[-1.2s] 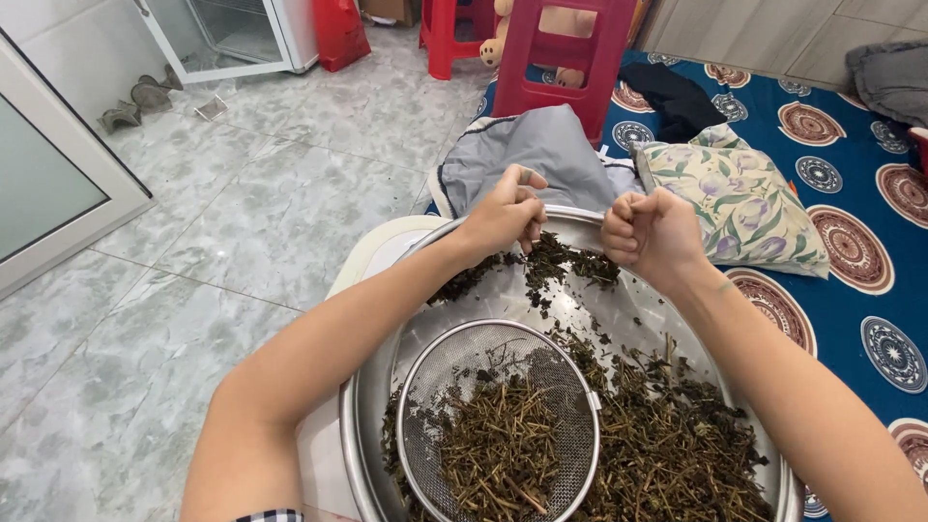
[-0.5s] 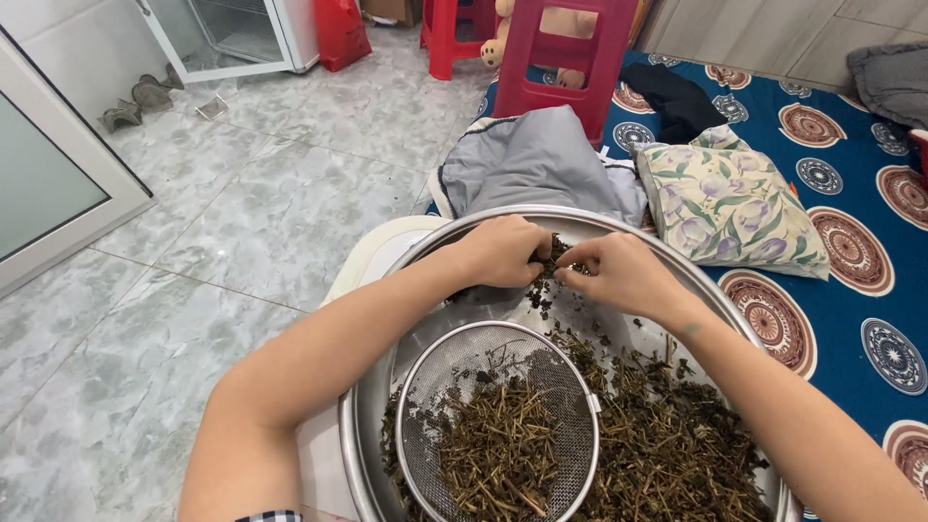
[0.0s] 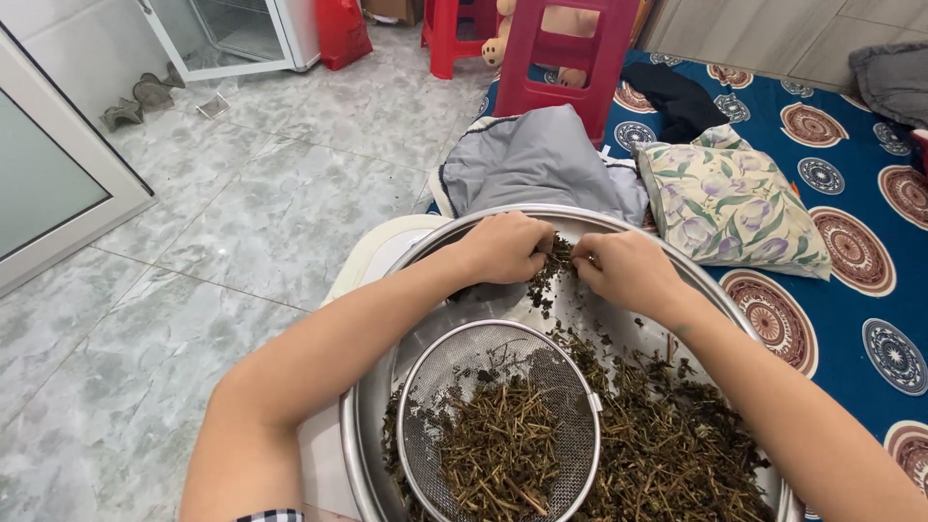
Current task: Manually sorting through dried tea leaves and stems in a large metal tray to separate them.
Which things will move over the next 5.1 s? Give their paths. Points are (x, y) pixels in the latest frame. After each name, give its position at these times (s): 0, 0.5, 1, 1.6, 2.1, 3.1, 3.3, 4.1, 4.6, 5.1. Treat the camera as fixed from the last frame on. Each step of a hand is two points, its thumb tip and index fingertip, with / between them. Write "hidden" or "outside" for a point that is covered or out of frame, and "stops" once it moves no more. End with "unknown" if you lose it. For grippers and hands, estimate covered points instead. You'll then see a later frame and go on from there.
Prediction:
left hand: (542, 257)/(543, 252) (546, 255)/(552, 249) (558, 253)/(559, 246) (537, 204)/(534, 211) (550, 245)/(554, 243) (550, 253)/(553, 250) (549, 257)/(549, 254) (544, 254)/(544, 250) (544, 253)/(542, 246) (556, 232)/(553, 232)
right hand: (579, 260)/(580, 256) (591, 240)/(587, 247) (594, 220)/(612, 237) (568, 268)/(563, 264) (601, 204)/(603, 219) (593, 225)/(587, 232) (612, 211)/(610, 224) (565, 257)/(564, 244) (568, 257)/(567, 252) (562, 244)/(562, 238)

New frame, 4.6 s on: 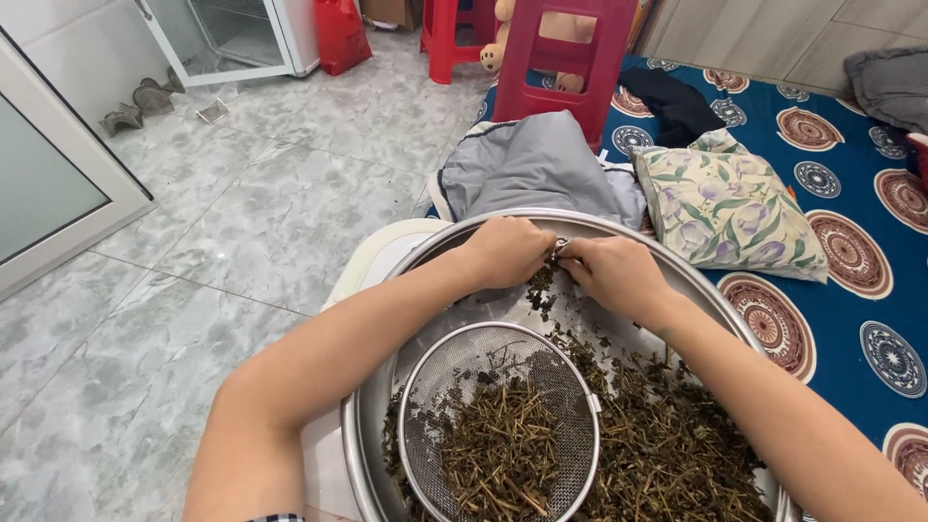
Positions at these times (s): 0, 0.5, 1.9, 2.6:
left hand: (543, 256)/(542, 249) (555, 235)/(553, 235) (532, 175)/(530, 188) (553, 230)/(542, 241)
right hand: (568, 260)/(566, 255) (561, 247)/(561, 241) (630, 213)/(625, 220) (625, 198)/(634, 218)

